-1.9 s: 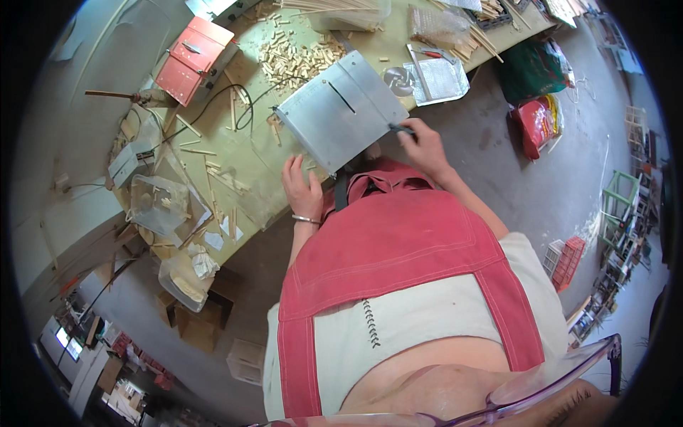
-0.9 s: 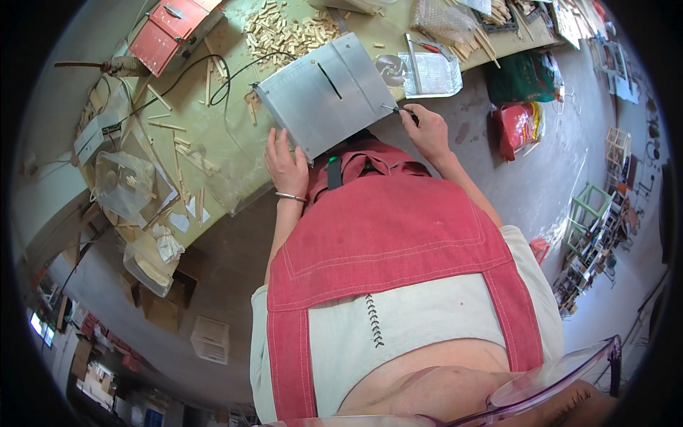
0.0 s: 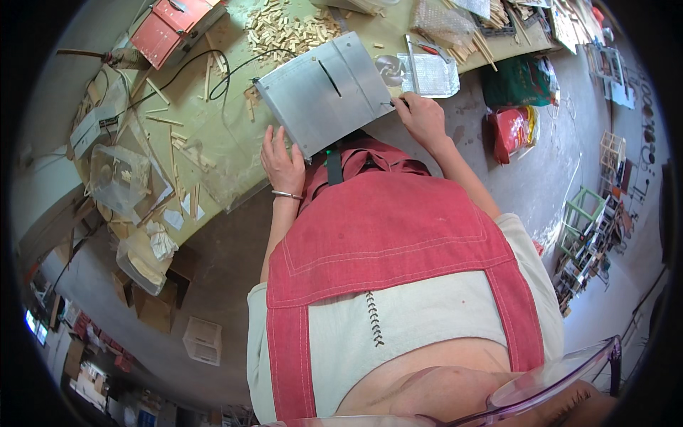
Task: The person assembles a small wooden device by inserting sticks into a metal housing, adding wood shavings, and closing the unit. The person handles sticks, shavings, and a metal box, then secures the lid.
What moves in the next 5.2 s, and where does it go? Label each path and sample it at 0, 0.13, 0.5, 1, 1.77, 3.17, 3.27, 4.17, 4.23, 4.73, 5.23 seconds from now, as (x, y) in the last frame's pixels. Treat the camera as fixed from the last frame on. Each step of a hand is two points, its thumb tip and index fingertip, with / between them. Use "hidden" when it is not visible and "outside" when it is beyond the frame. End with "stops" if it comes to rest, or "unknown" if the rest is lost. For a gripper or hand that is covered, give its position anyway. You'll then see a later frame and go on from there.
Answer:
black-handled screwdriver: (397, 104) (395, 101) (393, 100) (392, 100) (395, 100) (315, 143) stops
left hand: (295, 145)/(282, 128) (295, 146)/(282, 128) (292, 148)/(278, 132) (291, 149)/(277, 132) (291, 151)/(278, 135) (279, 166)/(266, 151) stops
right hand: (397, 103)/(403, 103) (395, 99)/(397, 96) (393, 98)/(395, 92) (400, 102)/(400, 88) (401, 101)/(402, 92) (313, 142)/(325, 140) (313, 141)/(326, 141) (315, 143)/(315, 134) (312, 144)/(312, 134) (319, 144)/(322, 136) (315, 145)/(312, 135)

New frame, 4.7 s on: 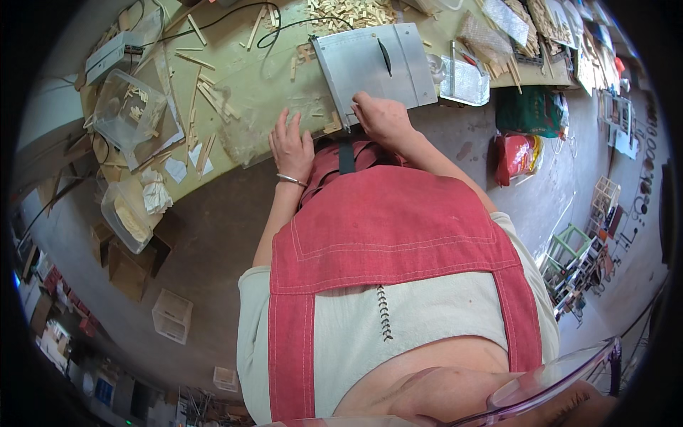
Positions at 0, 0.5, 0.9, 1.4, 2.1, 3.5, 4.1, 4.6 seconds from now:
black-handled screwdriver: (355, 111) (358, 113) (356, 111) (359, 113) (365, 63) (316, 41) stops
left hand: (306, 133)/(298, 114) (306, 133)/(298, 115) (307, 134)/(298, 116) (307, 134)/(298, 115) (309, 133)/(297, 116) (300, 156)/(284, 146) (298, 159)/(281, 149) (295, 160)/(279, 150)
right hand: (358, 115)/(363, 107) (358, 113)/(357, 102) (366, 119)/(363, 107) (360, 113)/(360, 104) (369, 65)/(370, 60) (313, 42)/(317, 35) (315, 46)/(319, 35) (305, 42)/(309, 33)

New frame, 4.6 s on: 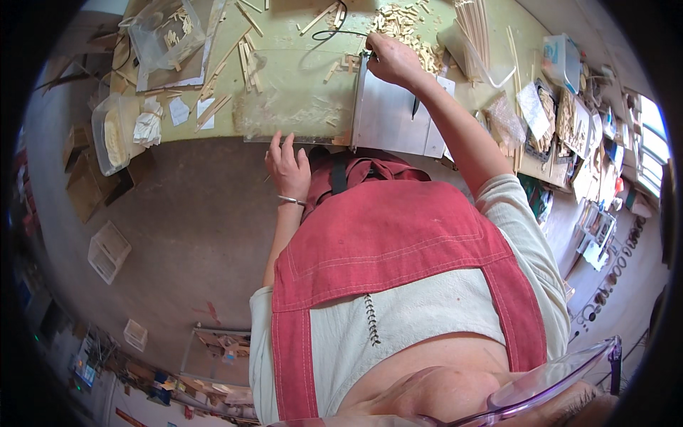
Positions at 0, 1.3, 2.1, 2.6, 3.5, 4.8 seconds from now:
black-handled screwdriver: (371, 54) (371, 54) (375, 57) (388, 59) (457, 88) (460, 89)
left hand: (302, 151)/(292, 135) (291, 145)/(283, 128) (290, 141)/(284, 124) (306, 144)/(299, 126) (319, 149)/(311, 131) unknown
right hand: (366, 53)/(372, 47) (371, 56)/(379, 51) (372, 63)/(380, 58) (391, 60)/(392, 58) (461, 83)/(459, 84) (459, 84)/(463, 82)

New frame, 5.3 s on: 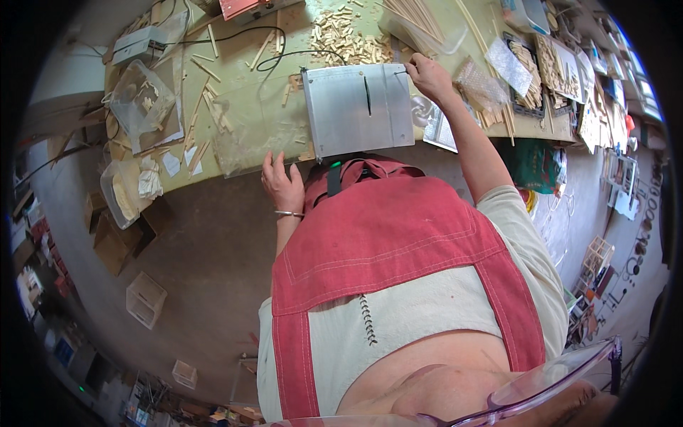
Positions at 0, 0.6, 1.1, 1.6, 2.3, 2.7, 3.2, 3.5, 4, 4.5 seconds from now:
black-handled screwdriver: (409, 69) (410, 61) (329, 70) (318, 72) (310, 70) (325, 60) (416, 99) stops
right hand: (411, 70)/(413, 64) (404, 63)/(409, 60) (323, 70)/(328, 69) (316, 69)/(323, 69) (310, 70)/(311, 65) (324, 57)/(330, 55) (407, 95)/(404, 95) stops

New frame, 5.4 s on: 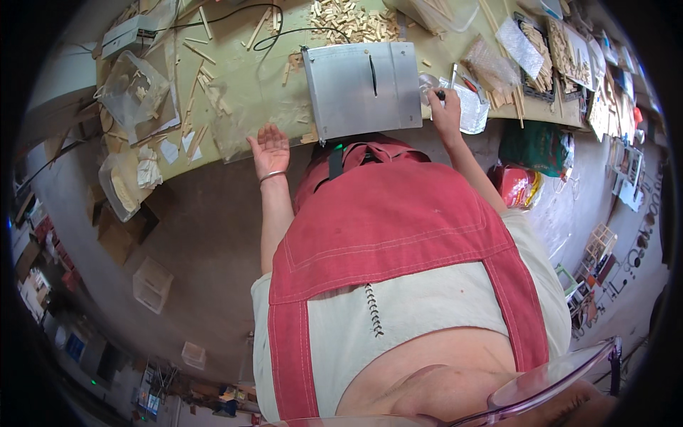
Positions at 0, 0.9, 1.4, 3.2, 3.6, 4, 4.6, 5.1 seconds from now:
black-handled screwdriver: (439, 96) (411, 117) (413, 52) (407, 49) (414, 49) (407, 51) (359, 108) (330, 128)
right hand: (431, 93)/(432, 91) (408, 119)/(417, 115) (403, 51)/(415, 59) (402, 53)/(411, 48) (404, 52)/(415, 53) (404, 54)/(412, 50) (346, 110)/(361, 108) (334, 129)/(335, 123)

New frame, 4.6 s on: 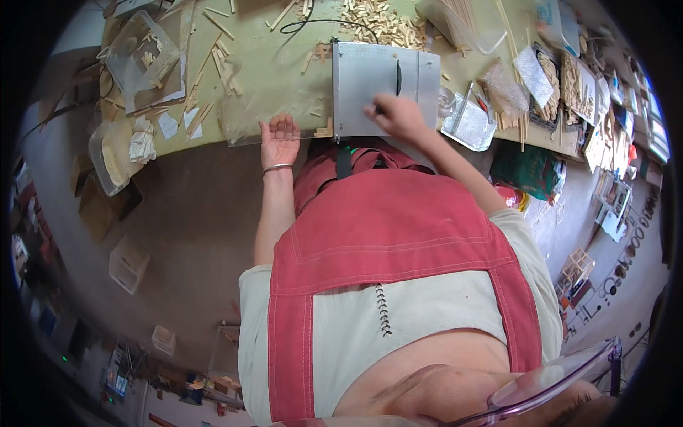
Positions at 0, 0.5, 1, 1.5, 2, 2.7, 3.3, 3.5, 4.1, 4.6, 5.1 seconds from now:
black-handled screwdriver: (379, 110) (345, 125) (372, 124) (364, 129) (359, 126) (361, 124) (353, 126) (369, 129) (414, 137) (438, 143) (433, 131)
right hand: (366, 110)/(381, 110) (348, 127)/(351, 121) (360, 118)/(368, 112) (357, 129)/(357, 124) (356, 133)/(362, 128) (355, 131)/(363, 125) (361, 133)/(356, 127) (360, 132)/(355, 128) (421, 108)/(425, 115) (437, 122)/(438, 136) (435, 124)/(437, 128)

